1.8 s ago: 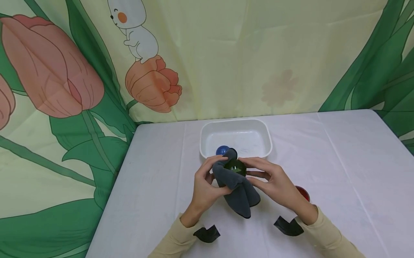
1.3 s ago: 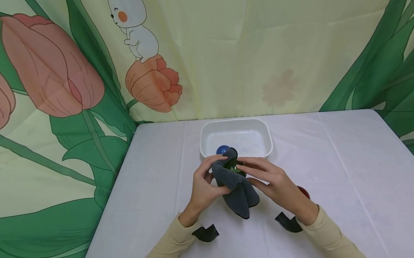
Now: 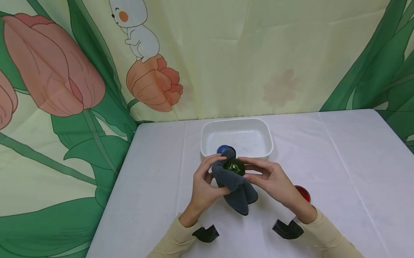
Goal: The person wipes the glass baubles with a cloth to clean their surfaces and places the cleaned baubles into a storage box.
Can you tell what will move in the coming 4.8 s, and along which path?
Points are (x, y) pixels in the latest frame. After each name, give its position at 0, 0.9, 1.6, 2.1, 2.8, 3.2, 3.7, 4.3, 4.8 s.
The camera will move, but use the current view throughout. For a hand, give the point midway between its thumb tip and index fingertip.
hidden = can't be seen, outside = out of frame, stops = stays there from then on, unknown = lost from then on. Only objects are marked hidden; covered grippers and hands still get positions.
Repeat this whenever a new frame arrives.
dark gray cloth: (235, 186) (236, 186) (236, 185) (235, 186) (235, 186) (227, 184) (224, 186) stops
green glass ball: (234, 168) (235, 168) (235, 167) (236, 169) (237, 167) (235, 165) (236, 155) (237, 148) (237, 147)
left hand: (232, 172) (233, 171) (231, 170) (232, 173) (231, 172) (222, 172) (219, 175) stops
right hand: (244, 169) (245, 168) (243, 174) (244, 173) (243, 169) (241, 164) (240, 155) (241, 148) (240, 147)

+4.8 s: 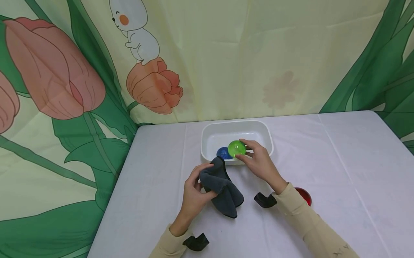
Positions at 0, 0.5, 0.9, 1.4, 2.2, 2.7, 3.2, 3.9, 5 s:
right hand: (240, 149) (238, 150) (237, 150) (237, 150) (236, 149) (246, 150) (256, 158) (273, 178) (288, 196)

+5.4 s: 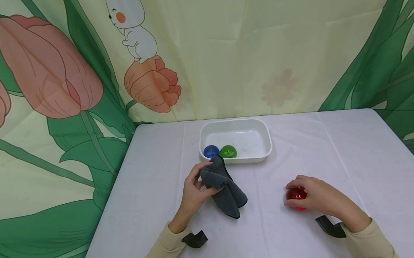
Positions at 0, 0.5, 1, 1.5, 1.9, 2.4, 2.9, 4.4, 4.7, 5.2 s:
dark gray cloth: (224, 187) (223, 186) (224, 187) (226, 188) (230, 189) (233, 191) (233, 190) stops
red glass ball: (296, 197) (290, 192) (278, 180) (264, 176) (250, 172) (238, 172) (234, 171) stops
left hand: (218, 175) (218, 175) (218, 175) (221, 176) (226, 176) (228, 176) stops
right hand: (288, 200) (283, 194) (273, 180) (258, 176) (244, 173) (233, 171) (231, 170) (240, 168) (241, 170) (242, 178)

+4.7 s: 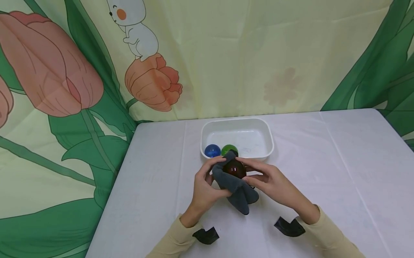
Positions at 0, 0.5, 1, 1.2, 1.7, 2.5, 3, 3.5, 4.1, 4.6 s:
right hand: (243, 170) (244, 178) (244, 174) (244, 171) (245, 173) (246, 176) (247, 172) (246, 180) (244, 174) (246, 171)

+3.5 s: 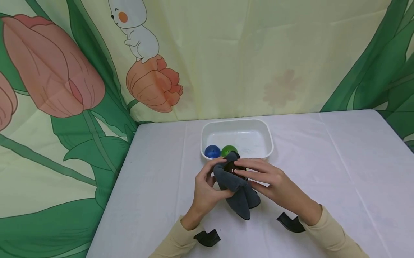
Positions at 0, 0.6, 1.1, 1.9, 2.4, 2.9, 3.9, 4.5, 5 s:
right hand: (245, 180) (243, 174) (245, 171) (245, 177) (246, 171) (247, 180) (247, 174) (245, 180) (245, 175)

